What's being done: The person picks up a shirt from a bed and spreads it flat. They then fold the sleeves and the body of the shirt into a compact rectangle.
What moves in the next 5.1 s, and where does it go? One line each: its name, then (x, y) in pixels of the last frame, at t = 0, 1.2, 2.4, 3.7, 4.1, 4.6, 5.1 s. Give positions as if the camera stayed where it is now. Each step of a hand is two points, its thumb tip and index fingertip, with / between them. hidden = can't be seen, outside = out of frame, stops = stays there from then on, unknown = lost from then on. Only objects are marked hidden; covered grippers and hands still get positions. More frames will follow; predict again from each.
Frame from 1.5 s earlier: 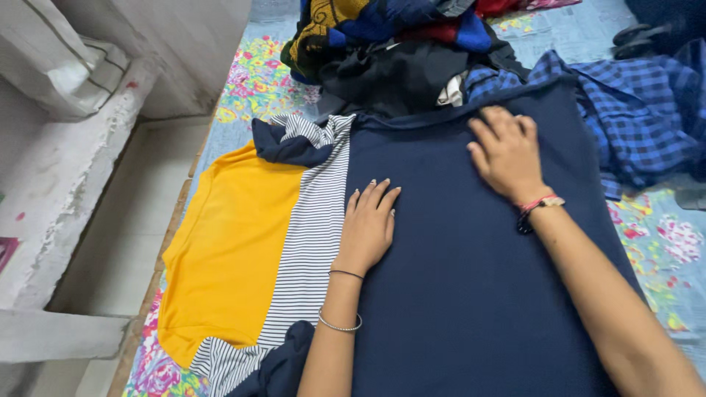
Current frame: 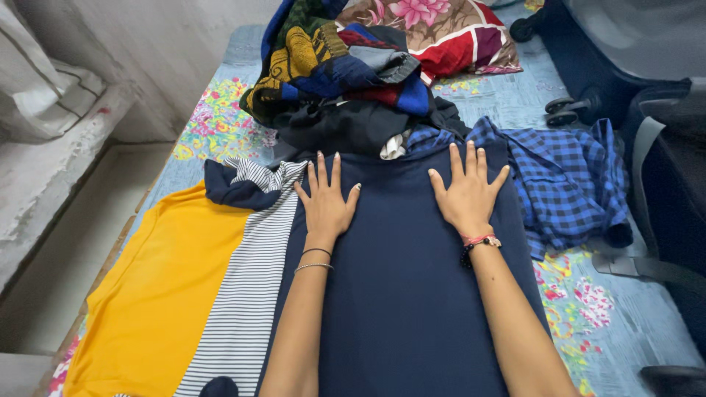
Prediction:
navy, yellow and striped shirt: (347, 287) (332, 299) (330, 287) (321, 299) (330, 284) stops
left hand: (358, 186)/(335, 154) (385, 274)/(370, 236) (385, 334)/(377, 283) (324, 311)/(323, 303) (215, 247)/(196, 225) (213, 243)/(187, 221) (201, 229)/(181, 208)
right hand: (433, 172)/(455, 145) (421, 254)/(427, 219) (408, 365)/(405, 312) (357, 361)/(342, 328) (331, 342)/(310, 305) (261, 283)/(246, 258) (238, 223)/(235, 205)

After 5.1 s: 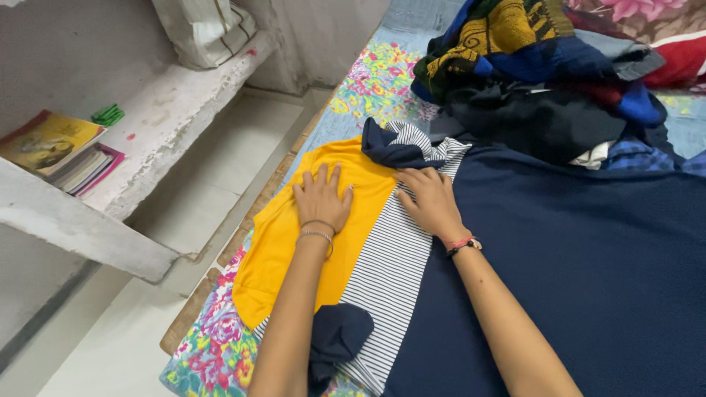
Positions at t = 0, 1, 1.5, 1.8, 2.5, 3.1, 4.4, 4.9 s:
navy, yellow and striped shirt: (474, 281) (473, 253) (478, 255) (476, 254) (476, 250) (475, 245) (480, 279) (472, 267)
left hand: (349, 191)/(335, 166) (359, 157)/(362, 147) (362, 155)/(361, 141) (362, 155)/(359, 136) (326, 151)/(321, 137) (325, 141)/(320, 135) (352, 175)/(345, 158) (266, 225)/(246, 221)
right hand: (396, 195)/(395, 176) (401, 128)/(411, 115) (415, 131)/(418, 121) (439, 110)/(441, 101) (403, 133)/(400, 101) (374, 143)/(377, 117) (349, 225)/(349, 196) (351, 224)/(351, 199)

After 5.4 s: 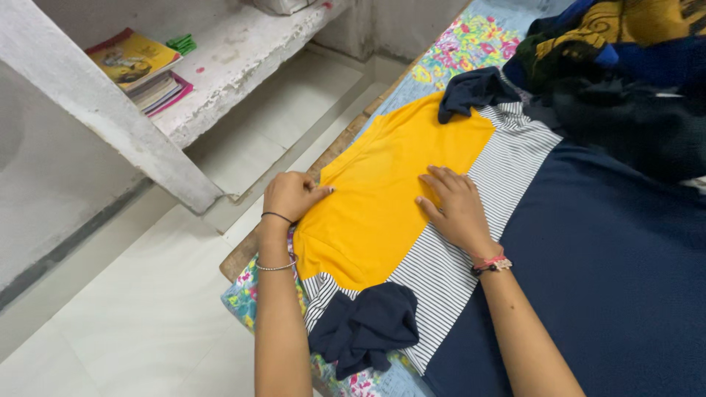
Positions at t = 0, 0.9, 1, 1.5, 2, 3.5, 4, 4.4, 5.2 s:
navy, yellow and striped shirt: (541, 265) (544, 277) (542, 275) (535, 271) (548, 277) (562, 240) (566, 249) (577, 262) (587, 266)
left hand: (331, 190)/(309, 198) (316, 240)/(298, 250) (308, 236)/(298, 248) (287, 223)/(287, 225) (334, 194)/(345, 216) (348, 189)/(334, 199) (347, 185)/(327, 189) (465, 222)/(456, 211) (469, 214)/(469, 206)
right hand: (421, 201)/(424, 177) (413, 233)/(415, 214) (405, 241)/(404, 227) (345, 360)/(328, 316) (381, 289)/(372, 269) (423, 141)/(443, 117) (435, 199)/(458, 152) (486, 265)/(490, 234) (603, 350)/(602, 338)

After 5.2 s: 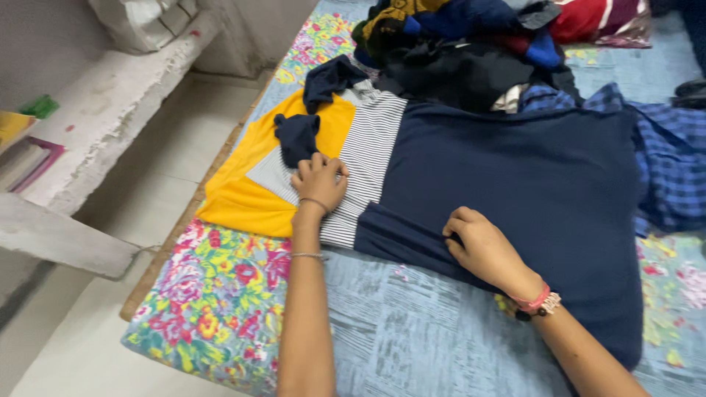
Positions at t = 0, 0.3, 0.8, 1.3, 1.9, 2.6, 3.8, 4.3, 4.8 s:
left hand: (346, 180)/(345, 174) (368, 205)/(356, 198) (370, 191)/(357, 184) (427, 209)/(415, 201) (421, 199)/(412, 194) (418, 191)/(417, 180) (522, 304)/(546, 275) (582, 347)/(596, 309) (600, 312)/(620, 291)
right hand: (450, 241)/(448, 234) (458, 219)/(457, 215) (453, 213)/(458, 210) (465, 228)/(457, 211) (585, 253)/(570, 237) (588, 217)/(592, 206) (611, 283)/(616, 282) (632, 293)/(643, 271) (649, 263)/(647, 259)

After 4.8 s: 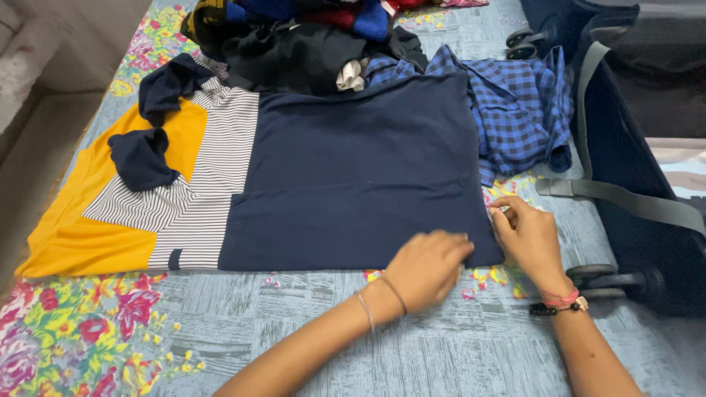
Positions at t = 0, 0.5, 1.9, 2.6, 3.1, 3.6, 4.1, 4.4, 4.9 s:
left hand: (456, 271)/(468, 247) (461, 185)/(459, 176) (464, 198)/(457, 191) (429, 250)/(413, 198) (424, 256)/(415, 202) (372, 245)/(366, 199) (368, 258)/(359, 211) (338, 249)/(336, 201) (192, 218)/(191, 211)
right hand: (495, 213)/(494, 209) (494, 203)/(500, 177) (485, 217)/(489, 206) (451, 230)/(479, 190) (418, 245)/(426, 201) (439, 230)/(459, 191) (349, 262)/(341, 219) (302, 247)/(287, 210) (301, 250)/(289, 220)

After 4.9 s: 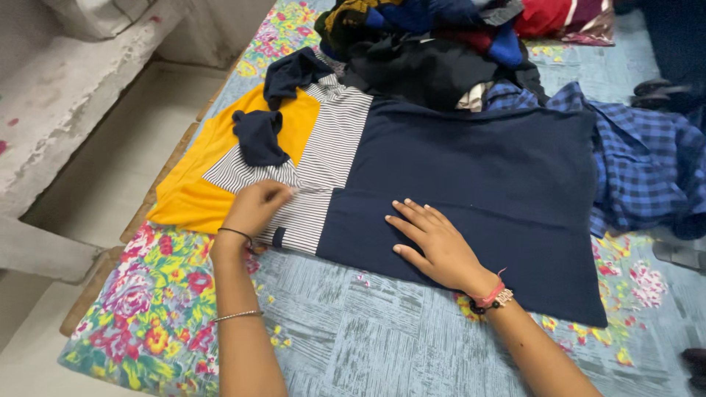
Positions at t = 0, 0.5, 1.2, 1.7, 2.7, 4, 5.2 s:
navy, yellow and striped shirt: (395, 185) (394, 184) (386, 188) (381, 177) (370, 174) (387, 173) (396, 184)
left hand: (296, 196)/(292, 190) (262, 181)/(245, 162) (197, 175)/(193, 174) (185, 175)/(188, 188) (193, 194)/(179, 210) (243, 177)/(232, 158) (245, 167)/(252, 170)
right hand: (395, 250)/(388, 218) (396, 248)/(389, 218) (338, 250)/(325, 219) (247, 181)/(228, 169) (222, 145)/(226, 144) (301, 88)/(313, 86) (339, 241)/(323, 216)

